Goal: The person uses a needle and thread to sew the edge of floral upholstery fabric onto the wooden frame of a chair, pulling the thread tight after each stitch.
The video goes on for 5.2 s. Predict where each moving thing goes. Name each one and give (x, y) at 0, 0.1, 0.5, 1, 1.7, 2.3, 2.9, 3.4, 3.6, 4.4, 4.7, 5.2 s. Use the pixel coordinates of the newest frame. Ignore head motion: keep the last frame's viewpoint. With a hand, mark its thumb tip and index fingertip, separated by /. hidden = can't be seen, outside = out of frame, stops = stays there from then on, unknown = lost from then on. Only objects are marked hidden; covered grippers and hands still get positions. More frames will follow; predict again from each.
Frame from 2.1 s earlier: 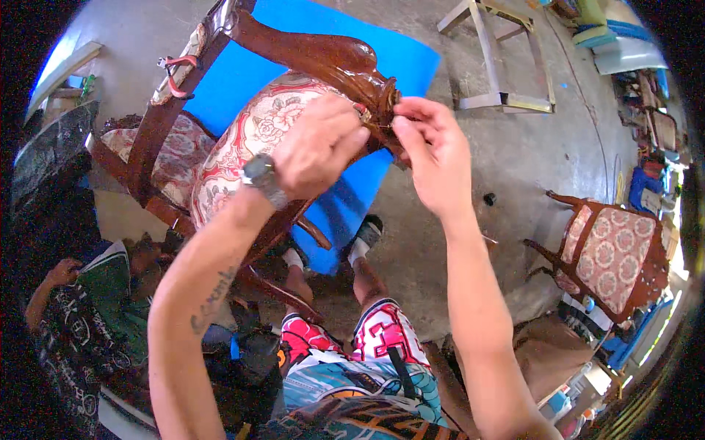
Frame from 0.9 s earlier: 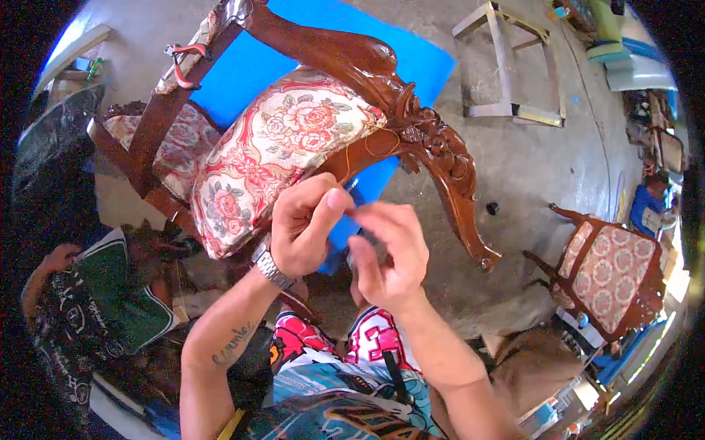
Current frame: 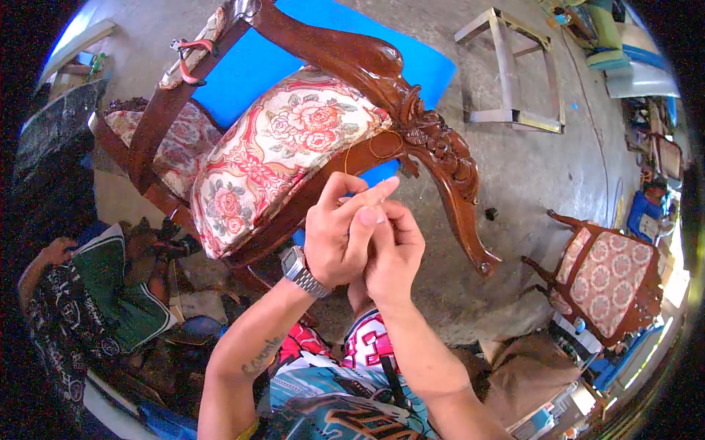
curved sewing needle: (381, 205) (401, 204) (414, 202) (469, 207) (504, 204) (425, 245) (379, 248) (373, 246) (368, 244) (368, 241) (366, 234) (382, 230)
golden sewing thread: (355, 154) (356, 157) (360, 174) (402, 199) (412, 190) (367, 187) (357, 193) (348, 191) (348, 188) (347, 182) hidden hidden
left hand: (371, 207)/(387, 182) (368, 201)/(372, 169) (357, 197)/(339, 175) (355, 141)/(355, 128) (349, 134)/(357, 124) (345, 145)/(364, 119) (348, 144)/(349, 133) (346, 137)/(353, 128) (345, 138)/(349, 129) (333, 157)/(354, 142) (340, 160)/(349, 117) (294, 185)/(279, 159)
right hand: (373, 212)/(369, 212) (388, 210)/(382, 212) (421, 206)/(404, 222) (478, 216)/(465, 232) (513, 221)/(494, 230) (422, 243)/(419, 255) (372, 251)/(377, 265) (367, 248)/(371, 261) (359, 246)/(364, 256) (356, 234)/(359, 247) (359, 232)/(358, 239) (377, 229)/(378, 241)

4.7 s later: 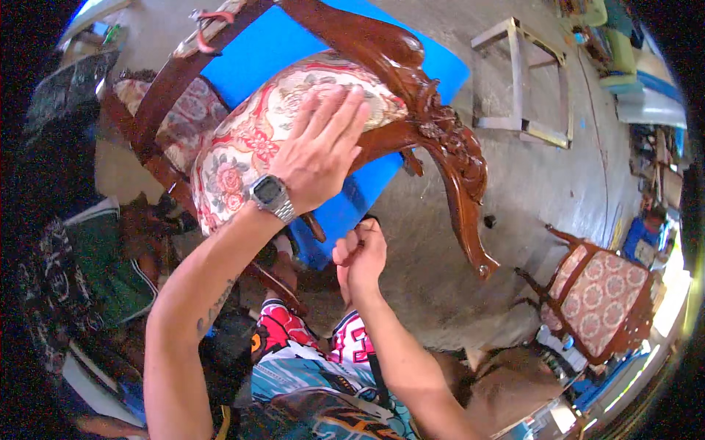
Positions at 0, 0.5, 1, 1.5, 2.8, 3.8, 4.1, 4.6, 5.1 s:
curved sewing needle: (368, 227) (385, 224) (392, 226) (406, 238) (404, 123) stops
golden sewing thread: hidden hidden hidden (390, 196) hidden hidden hidden (377, 156) (381, 152)
left hand: (350, 148)/(364, 106) (302, 169)/(289, 140) (365, 136)/(361, 118) (371, 135)/(374, 122) (357, 153)/(375, 130) (365, 141)/(368, 119) stops
right hand: (361, 224)/(359, 231) (379, 222)/(380, 234) (384, 228)/(386, 240) (406, 241)/(406, 249) (410, 126)/(415, 131) (410, 127)/(416, 137) (400, 124)/(406, 134) (391, 149)/(412, 129) (407, 119)/(413, 125)

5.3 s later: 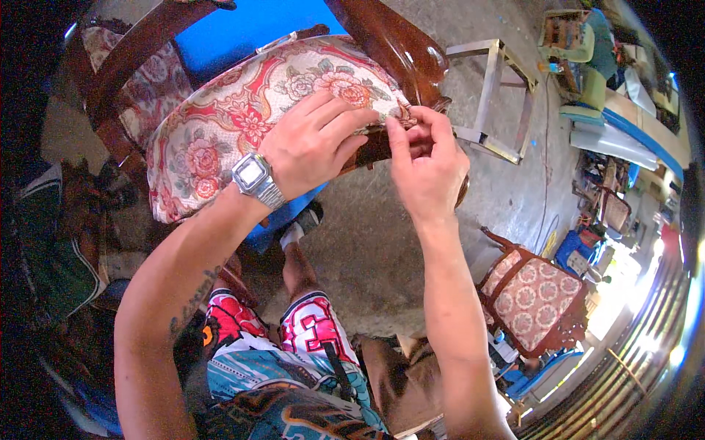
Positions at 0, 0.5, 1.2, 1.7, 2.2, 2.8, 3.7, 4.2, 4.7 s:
curved sewing needle: (394, 119) (404, 130) (400, 127) (400, 133) (398, 120) (393, 111) (332, 132) (335, 145) (417, 200)
golden sewing thread: (376, 152) (378, 150) (374, 150) (376, 150) hidden hidden (348, 142) (377, 141) (385, 146)
left hand: (362, 139)/(372, 117) (365, 140)/(372, 113) (366, 140)/(370, 110) (350, 124)/(359, 112) (357, 129)/(366, 123) (337, 136)/(354, 131) (334, 117)/(317, 121) (330, 155)/(346, 169) (358, 233)/(358, 186)
right hand: (404, 121)/(410, 126) (409, 133)/(415, 140) (411, 122)/(411, 138) (403, 147)/(411, 143) (402, 131)/(407, 129) (394, 124)/(398, 124) (431, 134)/(451, 124) (348, 203)/(371, 177) (414, 203)/(402, 221)

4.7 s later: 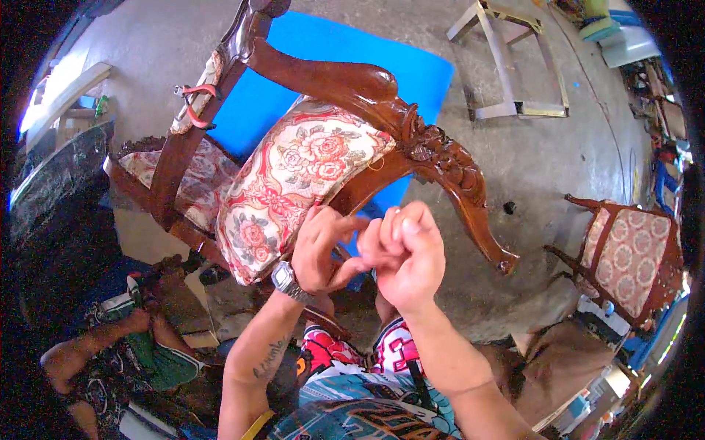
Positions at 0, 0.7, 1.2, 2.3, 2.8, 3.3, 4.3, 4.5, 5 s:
curved sewing needle: (405, 218) (404, 197) (418, 232) (388, 257) (394, 209) (385, 158) (377, 157) (379, 155) (372, 159)
golden sewing thread: (363, 181) (370, 173) (367, 192) (367, 207) (361, 217) (351, 210) hidden hidden (350, 211)
left hand: (370, 261)/(363, 220) (365, 223)/(365, 215) (370, 242)/(372, 226) (356, 174)/(352, 158) (354, 169)/(355, 158) (349, 175)/(355, 167) (349, 176)/(351, 171) (347, 175)/(349, 173) (347, 175)/(344, 173)
right hand: (401, 222)/(399, 241) (421, 200)/(406, 218) (430, 236)/(421, 252) (394, 256)/(392, 273) (404, 214)/(399, 217) (388, 162)/(398, 168) (384, 160)/(391, 166) stops

